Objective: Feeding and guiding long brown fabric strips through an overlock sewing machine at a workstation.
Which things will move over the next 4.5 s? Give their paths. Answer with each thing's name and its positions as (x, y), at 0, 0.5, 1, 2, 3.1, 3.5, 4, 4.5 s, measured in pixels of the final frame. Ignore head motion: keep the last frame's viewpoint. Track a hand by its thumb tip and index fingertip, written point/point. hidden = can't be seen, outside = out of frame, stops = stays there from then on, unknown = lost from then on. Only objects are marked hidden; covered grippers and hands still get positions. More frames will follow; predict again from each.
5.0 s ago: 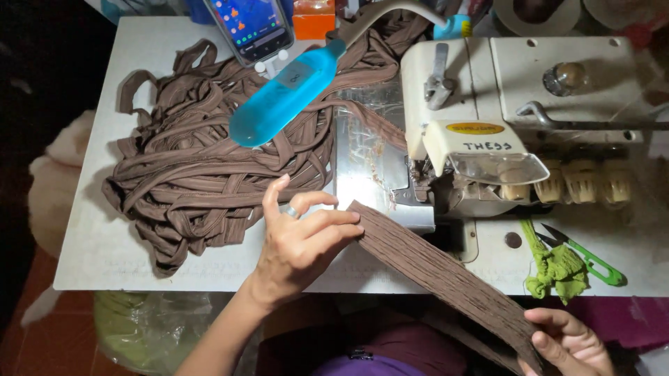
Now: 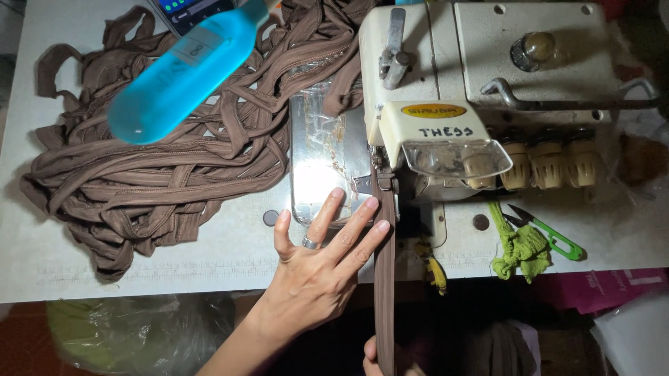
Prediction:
brown fabric strip: (385, 282) (388, 261) (392, 220) (263, 146) stops
brown fabric strip: hidden hidden hidden hidden hidden (434, 361) (429, 291) (384, 331)
left hand: (342, 257)/(384, 222) (346, 256)/(386, 220) (348, 254)/(388, 223) (368, 251)/(395, 213) (359, 346)/(369, 317) (331, 364)/(330, 353) (269, 291)/(283, 281) (358, 259)/(312, 255)
right hand: (369, 352)/(401, 361) (376, 312)/(370, 293) (387, 250)/(390, 237) (423, 273)/(418, 277) (457, 368)/(457, 362) outside (482, 342)/(472, 327) outside/(424, 363)

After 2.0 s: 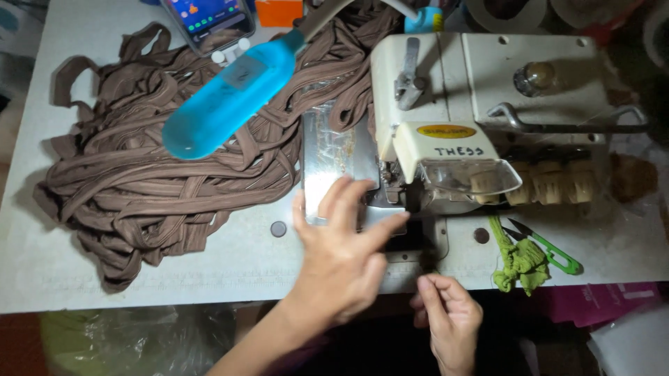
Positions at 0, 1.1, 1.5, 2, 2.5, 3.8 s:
brown fabric strip: hidden hidden (437, 364) (431, 296) (389, 334) (368, 318)
left hand: (374, 256)/(401, 220) (364, 349)/(374, 321) (338, 367)/(336, 356) (278, 294)/(291, 285) (362, 265)/(317, 261) (354, 312)/(357, 296)
right hand: (424, 281)/(419, 284) outside/(455, 372) outside (483, 345)/(473, 331) outside/(428, 365) (388, 318)/(384, 320)

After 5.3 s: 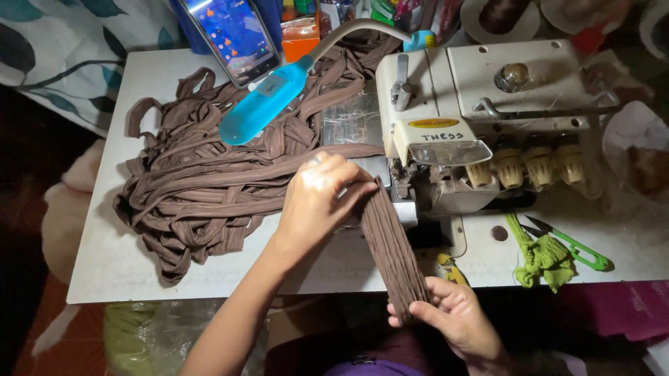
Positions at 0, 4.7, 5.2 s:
brown fabric strip: (395, 251) (405, 270) (402, 271)
left hand: (376, 185)/(362, 183) (373, 262)/(399, 215) (375, 267)/(404, 220)

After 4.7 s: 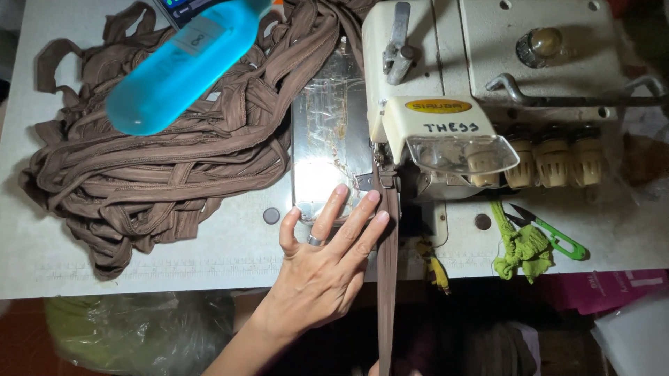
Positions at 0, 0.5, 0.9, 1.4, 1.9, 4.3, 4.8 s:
brown fabric strip: (388, 277) (384, 277) (383, 273) (386, 261) (388, 216) hidden hidden
brown fabric strip: hidden hidden hidden hidden hidden (488, 337) (441, 358)
left hand: (350, 264)/(383, 213) (352, 269)/(389, 219) (352, 269)/(388, 220) (351, 270)/(389, 220) (370, 257)/(391, 217) (409, 358)/(423, 329) unknown

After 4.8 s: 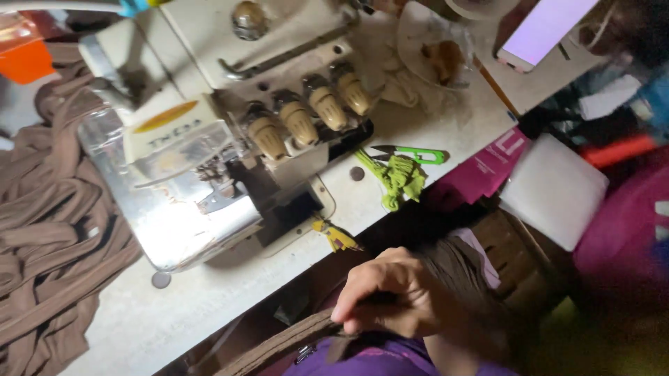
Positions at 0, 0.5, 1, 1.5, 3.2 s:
brown fabric strip: (293, 339) (141, 373) outside (239, 274) (288, 276)
right hand: (343, 330)/(339, 317) (308, 316)/(303, 302) outside/(240, 355) (305, 317)/(291, 294) (382, 298)/(361, 269)

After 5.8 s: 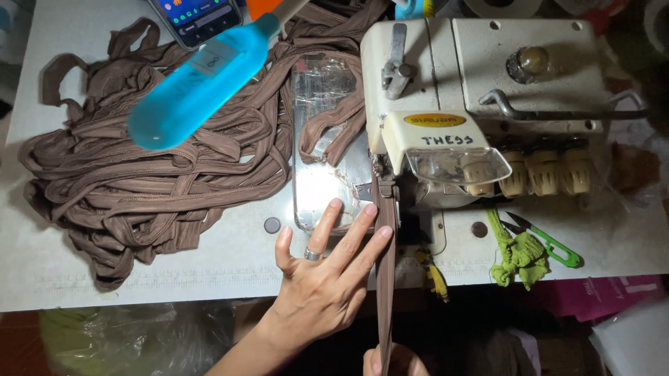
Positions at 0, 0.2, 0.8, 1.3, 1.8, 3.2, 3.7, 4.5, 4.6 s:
brown fabric strip: (386, 280) (386, 275) (387, 265) (386, 268) (386, 256) (336, 87) (247, 135) (261, 120) (261, 120)
left hand: (356, 276)/(385, 229) (355, 278)/(385, 228) (359, 277)/(382, 226) (352, 278)/(384, 230) (360, 279)/(388, 234) (329, 152)/(332, 130) (72, 124)/(76, 114) (323, 180)/(333, 131) (312, 159)/(317, 116)

